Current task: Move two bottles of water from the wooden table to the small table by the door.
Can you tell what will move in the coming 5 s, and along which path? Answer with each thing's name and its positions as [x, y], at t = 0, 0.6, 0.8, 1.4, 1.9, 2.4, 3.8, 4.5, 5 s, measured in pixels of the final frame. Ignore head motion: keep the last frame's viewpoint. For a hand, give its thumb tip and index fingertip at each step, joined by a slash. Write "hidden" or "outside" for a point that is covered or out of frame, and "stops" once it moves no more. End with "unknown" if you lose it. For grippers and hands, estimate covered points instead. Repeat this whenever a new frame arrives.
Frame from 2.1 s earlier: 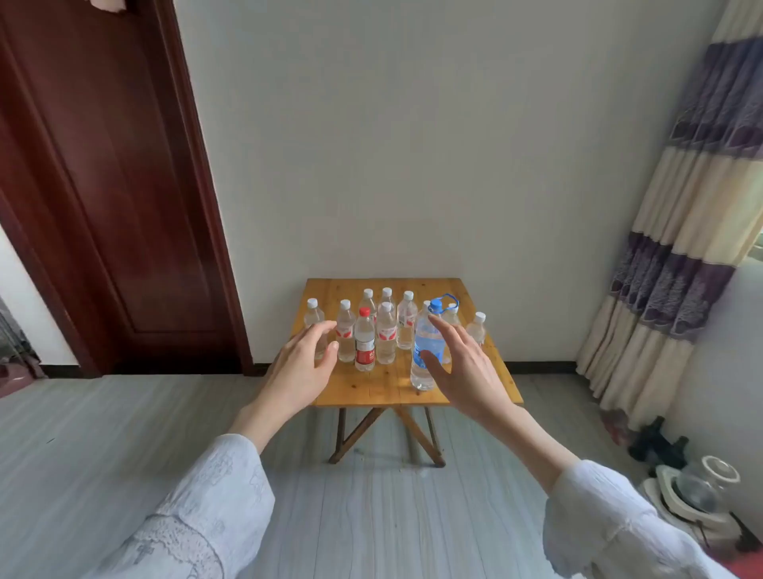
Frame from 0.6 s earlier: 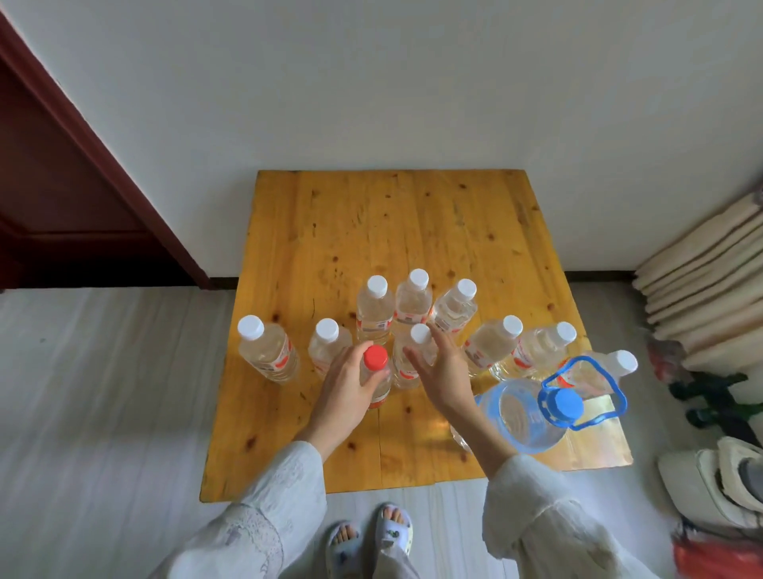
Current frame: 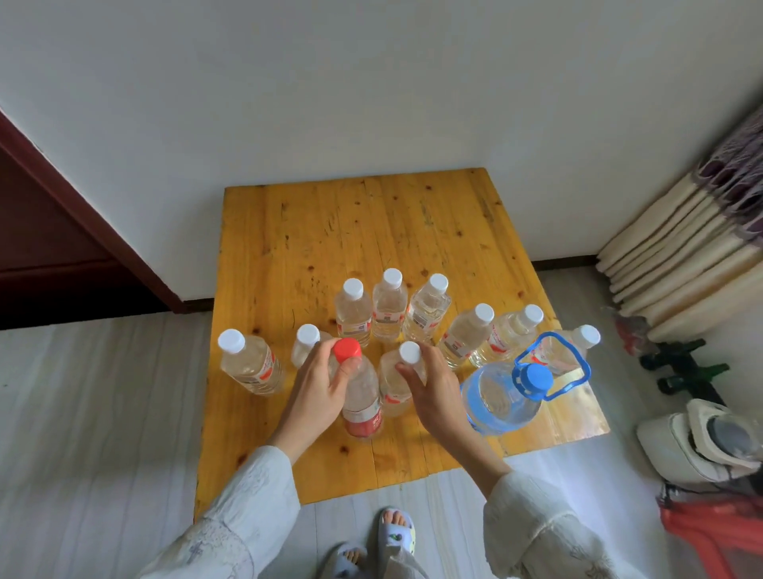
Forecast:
red-capped water bottle: [356, 392] [486, 545] outside hidden hidden hidden hidden hidden hidden
white-capped water bottle: [398, 377] outside outside hidden hidden hidden hidden hidden hidden
left hand: [359, 358]/[355, 343] [586, 513]/[571, 489] outside unknown
right hand: [398, 362]/[405, 345] outside/[653, 577] outside unknown

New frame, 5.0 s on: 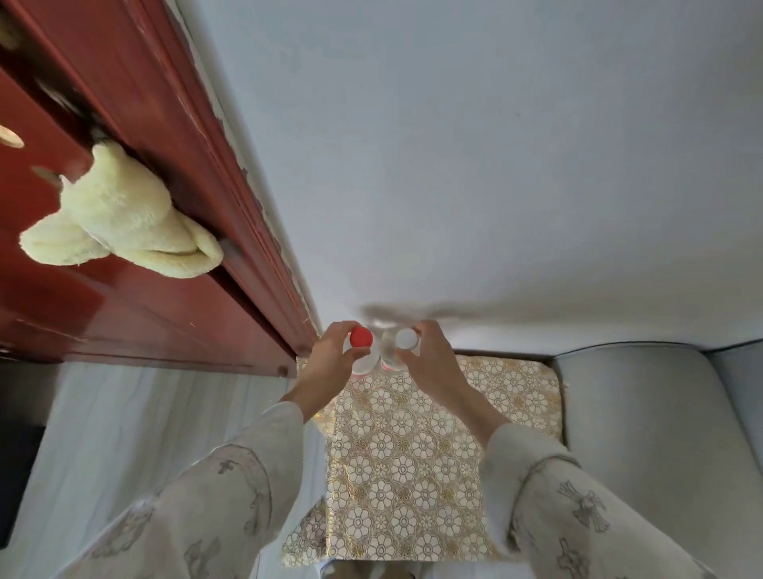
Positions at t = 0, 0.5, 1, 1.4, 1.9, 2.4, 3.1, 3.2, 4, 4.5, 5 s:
white-capped water bottle: [397, 351] [399, 341] [400, 330] stops
left hand: [365, 349]/[364, 331] [369, 334]/[351, 306] [299, 470]/[306, 445] unknown
right hand: [394, 345]/[407, 332] [393, 350]/[416, 320] [368, 454]/[365, 411] unknown

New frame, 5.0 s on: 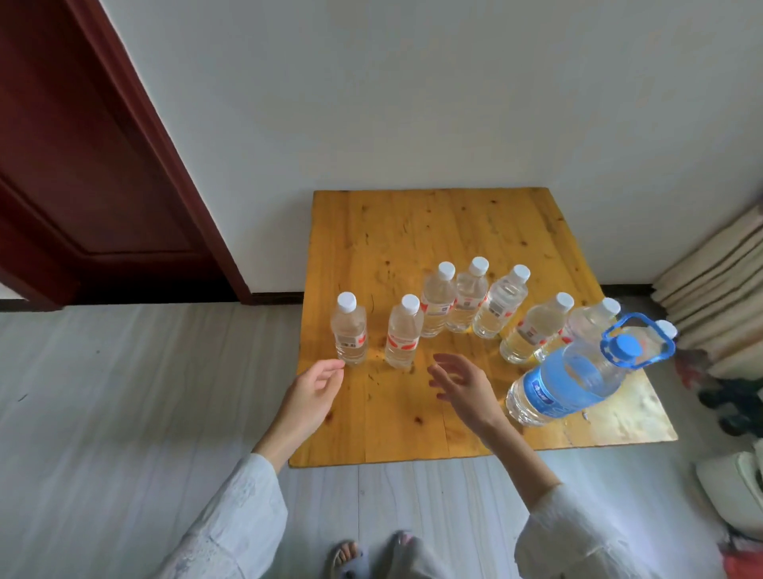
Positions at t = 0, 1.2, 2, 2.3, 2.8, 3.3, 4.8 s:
white-capped water bottle: [349, 330] [365, 347] outside outside hidden hidden hidden
white-capped water bottle: [404, 332] [416, 365] outside hidden hidden hidden hidden
left hand: [341, 369]/[347, 360] [367, 327]/[369, 318] outside unknown
right hand: [430, 364]/[432, 355] [417, 351]/[428, 342] outside unknown

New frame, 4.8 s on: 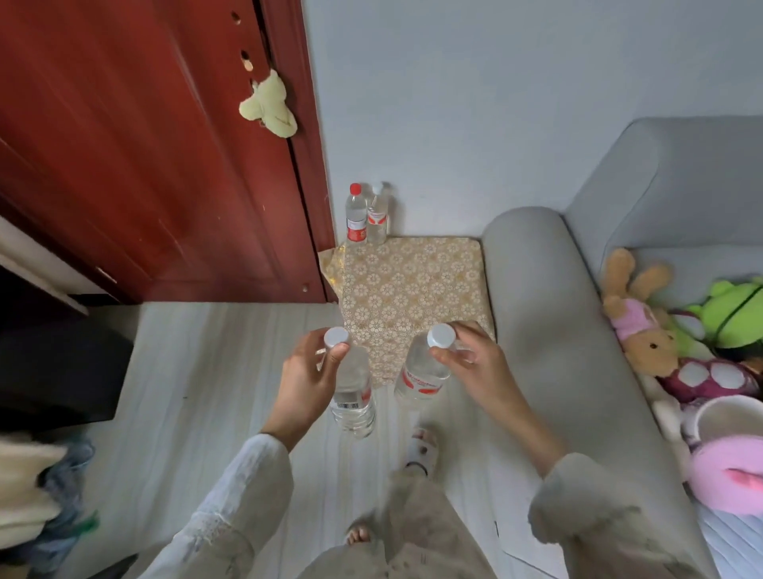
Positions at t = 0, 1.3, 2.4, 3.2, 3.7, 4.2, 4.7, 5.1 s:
white-capped water bottle: [349, 384] [411, 182] [410, 175] hidden hidden hidden hidden hidden
white-capped water bottle: [424, 368] [428, 192] [428, 175] hidden hidden hidden hidden hidden
left hand: [344, 340]/[342, 332] [408, 194]/[401, 192] [391, 220]/[387, 220] outside outside unknown
right hand: [429, 349]/[428, 329] [425, 199]/[425, 195] [422, 206]/[419, 211] outside outside unknown

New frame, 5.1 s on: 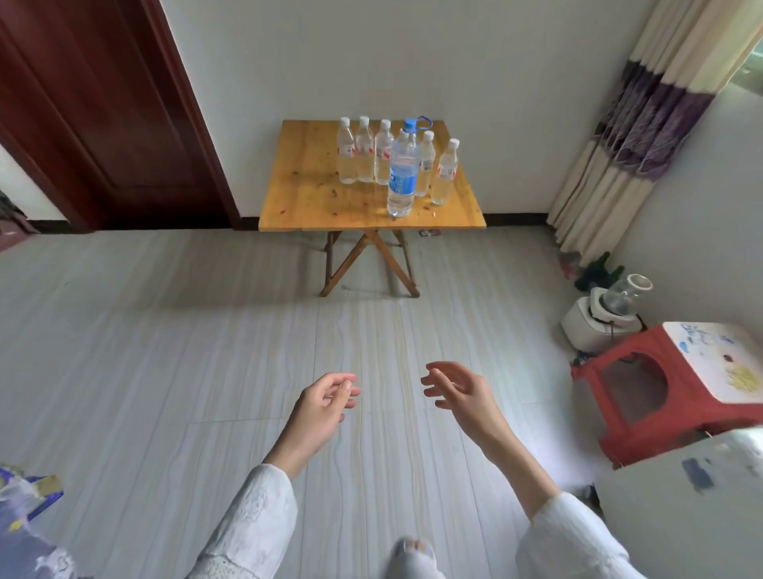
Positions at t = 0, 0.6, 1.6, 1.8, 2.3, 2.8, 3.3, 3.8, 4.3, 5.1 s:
white-capped water bottle: [346, 150] [346, 150] [346, 150] [346, 150] [346, 147] [325, 151] [349, 160] [345, 268] [315, 514] hidden
white-capped water bottle: [365, 149] [365, 149] [365, 149] [365, 149] [364, 146] [348, 149] [366, 182] [335, 302] outside hidden
left hand: [346, 380]/[358, 377] [363, 200]/[369, 202] [325, 137]/[329, 138] [335, 125]/[334, 123] [348, 131]/[345, 127] [329, 128]/[330, 131] [359, 136]/[366, 144] [372, 252]/[377, 256] [350, 560]/outside unknown
right hand: [431, 369]/[423, 367] [409, 194]/[403, 198] [357, 127]/[361, 127] [362, 122]/[368, 120] [359, 128]/[368, 127] [348, 126]/[358, 129] [372, 161]/[382, 163] [345, 274]/[366, 300] outside unknown

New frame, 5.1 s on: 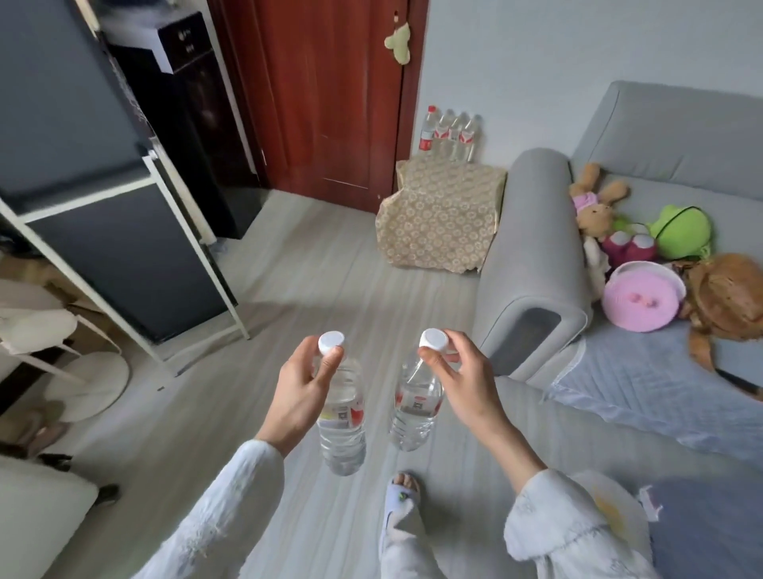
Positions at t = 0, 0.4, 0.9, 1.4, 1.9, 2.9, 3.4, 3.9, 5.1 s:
white-capped water bottle: [340, 406] [408, 233] [425, 129] [460, 91] [485, 83] [495, 108] [494, 105] [489, 96] hidden
white-capped water bottle: [420, 392] [461, 234] [469, 142] [491, 104] [510, 86] [505, 111] [504, 110] [500, 96] hidden
left hand: [340, 344]/[340, 353] [404, 198]/[405, 207] [427, 109]/[428, 114] [462, 83]/[459, 90] [482, 90]/[478, 90] [490, 122]/[488, 120] [489, 121]/[482, 118] [452, 122]/[447, 128] [350, 290]/[339, 292]
right hand: [418, 350]/[427, 339] [458, 210]/[464, 206] [471, 129]/[476, 128] [493, 99]/[497, 97] [506, 90]/[511, 91] [499, 125]/[502, 123] [498, 123]/[504, 124] [466, 112]/[463, 119] [306, 252]/[307, 263]

